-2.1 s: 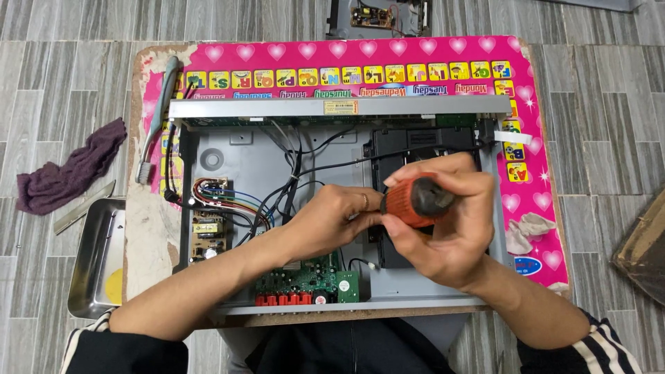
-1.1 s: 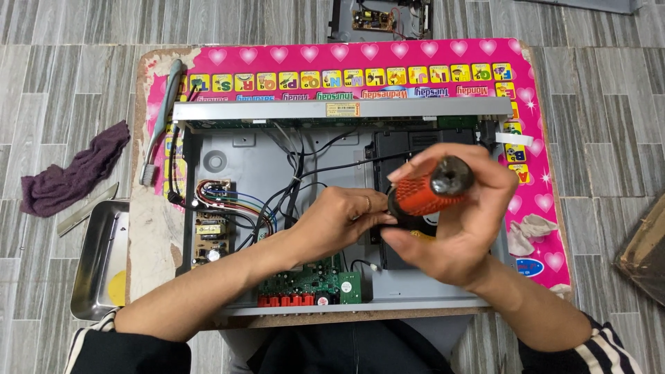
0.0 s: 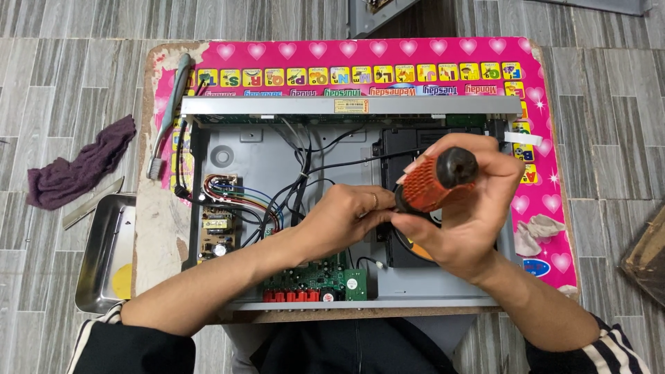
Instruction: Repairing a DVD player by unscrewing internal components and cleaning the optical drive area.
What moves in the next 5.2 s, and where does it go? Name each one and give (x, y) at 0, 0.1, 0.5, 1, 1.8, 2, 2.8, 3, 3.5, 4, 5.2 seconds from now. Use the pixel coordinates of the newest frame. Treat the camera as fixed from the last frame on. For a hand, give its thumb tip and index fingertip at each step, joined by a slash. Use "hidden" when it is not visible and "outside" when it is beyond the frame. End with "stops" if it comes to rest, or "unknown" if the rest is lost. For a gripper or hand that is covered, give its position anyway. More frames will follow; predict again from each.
screwdriver with red and black handle: (425, 186) (426, 189) (426, 192) (432, 179) (450, 178) (446, 182) (436, 195) (435, 199) (429, 196) (425, 176) (430, 188)
left hand: (388, 219)/(401, 209) (394, 220)/(392, 217) (394, 222)/(400, 214) (382, 211)/(403, 198) (368, 216)/(383, 205) (359, 218)/(389, 202) (390, 220)/(402, 212) (387, 221)/(398, 216) (391, 223)/(398, 218) (400, 212)/(411, 199) (400, 217)/(408, 212)
right hand: (399, 222)/(464, 158) (401, 211)/(462, 165) (404, 228)/(462, 160) (445, 201)/(444, 131) (464, 177)/(470, 136) (457, 178)/(467, 138) (424, 220)/(470, 147) (422, 218)/(466, 171) (410, 222)/(459, 165) (410, 235)/(458, 132) (402, 208)/(467, 163)

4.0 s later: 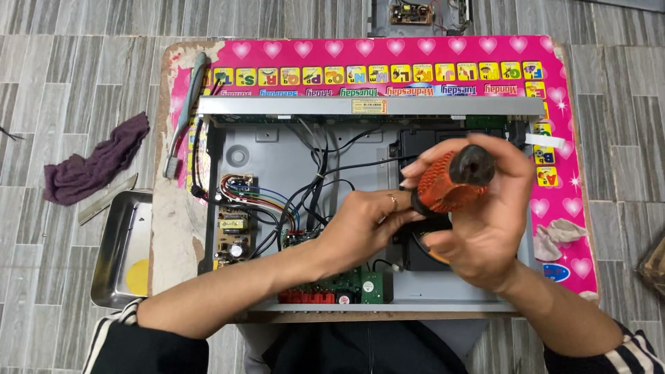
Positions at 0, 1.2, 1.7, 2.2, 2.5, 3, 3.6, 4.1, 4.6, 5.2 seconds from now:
screwdriver with red and black handle: (443, 185) (447, 197) (443, 189) (446, 199) (445, 198) (443, 197) (451, 195) (440, 219) (555, 194) (576, 141)
left hand: (413, 218)/(424, 206) (412, 224)/(421, 219) (410, 222)/(419, 219) (409, 224)/(420, 216) (410, 226)/(420, 214) (410, 228)/(418, 217) (411, 226)/(418, 214) (407, 230)/(421, 222) (405, 232)/(420, 224) (304, 215)/(318, 201)
right hand: (427, 245)/(478, 141) (417, 217)/(487, 173) (421, 215)/(486, 160) (422, 225)/(486, 165) (445, 222)/(448, 158) (437, 215)/(451, 164) (431, 205)/(492, 160) (453, 246)/(445, 190) (635, 191)/(614, 130) (627, 98)/(616, 77)

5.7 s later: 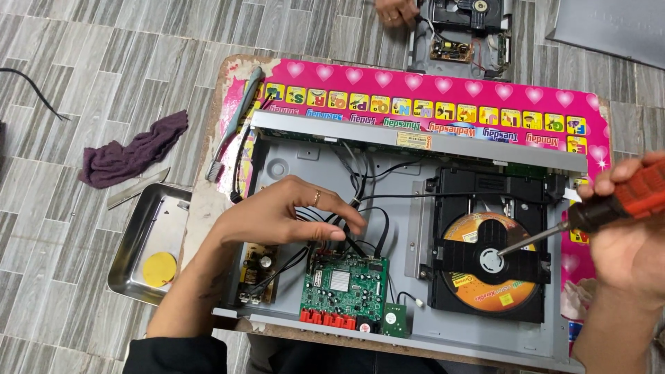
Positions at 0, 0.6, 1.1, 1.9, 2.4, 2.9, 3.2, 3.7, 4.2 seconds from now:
screwdriver with red and black handle: (601, 212) (597, 229) (604, 232) (609, 237) (620, 244) (626, 244) (619, 246) (619, 255) (620, 266)
left hand: (339, 242)/(357, 229) (344, 232)/(358, 222) (348, 230)/(364, 218) (348, 230)/(361, 220) (349, 234)/(358, 225) (381, 276)/(391, 261) (422, 338)/(447, 291) (435, 345)/(465, 290) (456, 334)/(477, 291)
right hand: outside/(649, 159) outside/(656, 180) outside/(659, 189) outside outside/(659, 219) outside/(661, 218) outside/(653, 216) outside outside

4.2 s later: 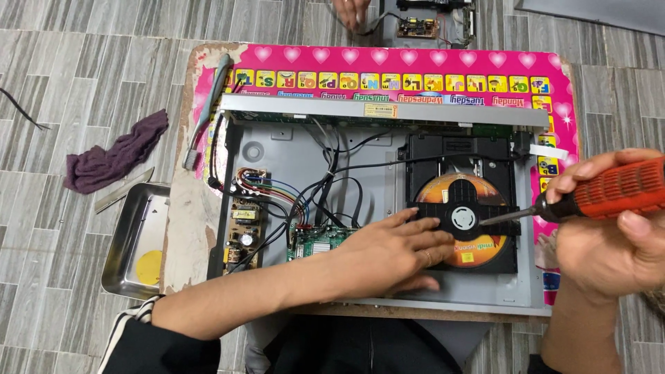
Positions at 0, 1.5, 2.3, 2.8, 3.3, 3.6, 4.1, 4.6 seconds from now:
screwdriver with red and black handle: (575, 203) (571, 218) (614, 215) (619, 217) (614, 215) (613, 219) (611, 217) (623, 220)
left hand: (434, 287)/(451, 246) (424, 265)/(442, 241) (486, 217)/(520, 205) (496, 217)/(537, 211) (499, 220)/(536, 217) (502, 225)/(537, 220) (526, 230)/(553, 220) (526, 230)/(568, 214)
right hand: (629, 217)/(626, 155) (600, 238)/(588, 185) (646, 232)/(660, 178) (651, 238)/(663, 183) (643, 233)/(660, 179) (637, 234)/(662, 181) (637, 234)/(653, 179) outside

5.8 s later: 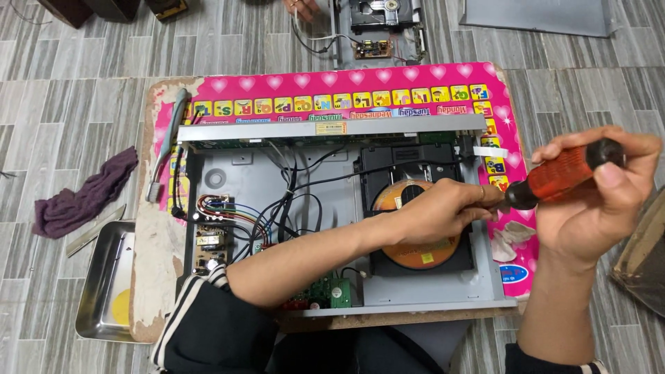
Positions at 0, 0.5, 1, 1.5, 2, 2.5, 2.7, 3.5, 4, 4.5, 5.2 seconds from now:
screwdriver with red and black handle: (541, 184) (535, 186) (530, 190) (543, 195) (569, 196) (459, 193) (417, 201) (386, 203) (385, 203) (385, 206) (375, 220)
left hand: (477, 215)/(501, 202) (484, 218)/(495, 209) (485, 223)/(498, 210) (482, 223)/(499, 214) (490, 218)/(512, 206) (411, 219)/(423, 213) (380, 230)/(395, 220) (368, 228)/(384, 218) (371, 228)/(382, 219) (370, 229)/(384, 218) (375, 234)/(386, 218)
right hand: (601, 168)/(615, 136) (580, 172)/(606, 144) (565, 181)/(596, 157) (543, 188)/(606, 167) (593, 203)/(595, 152) (490, 203)/(484, 142) (420, 216)/(437, 144) (388, 213)/(397, 150) (385, 218)/(391, 158) (371, 220)/(396, 169) (403, 232)/(373, 185)

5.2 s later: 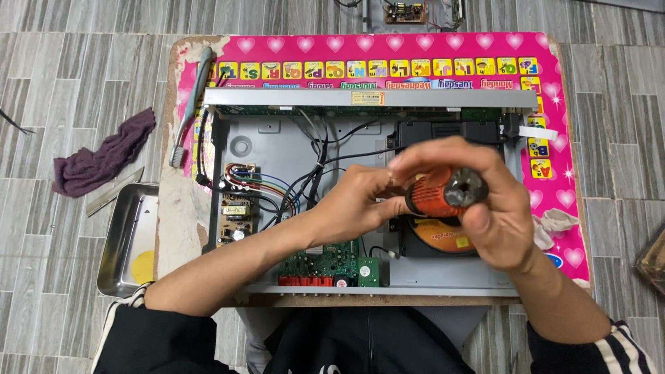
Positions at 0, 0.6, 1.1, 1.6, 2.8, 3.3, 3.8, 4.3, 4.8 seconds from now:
screwdriver with red and black handle: (432, 195) (438, 198) (432, 191) (432, 176) (412, 180) (428, 175) stops
left hand: (411, 211)/(424, 195) (411, 211)/(420, 199) (407, 206)/(402, 204) (406, 207)/(416, 196) (390, 200)/(398, 195) (409, 209)/(419, 201) (405, 207)/(419, 201) stops
right hand: (467, 210)/(431, 157) (456, 232)/(433, 151) (435, 222)/(428, 163) (431, 201)/(456, 141) (409, 216)/(422, 145) (421, 209)/(430, 144) (427, 212)/(427, 140) (438, 204)/(432, 139) (437, 208)/(435, 142)

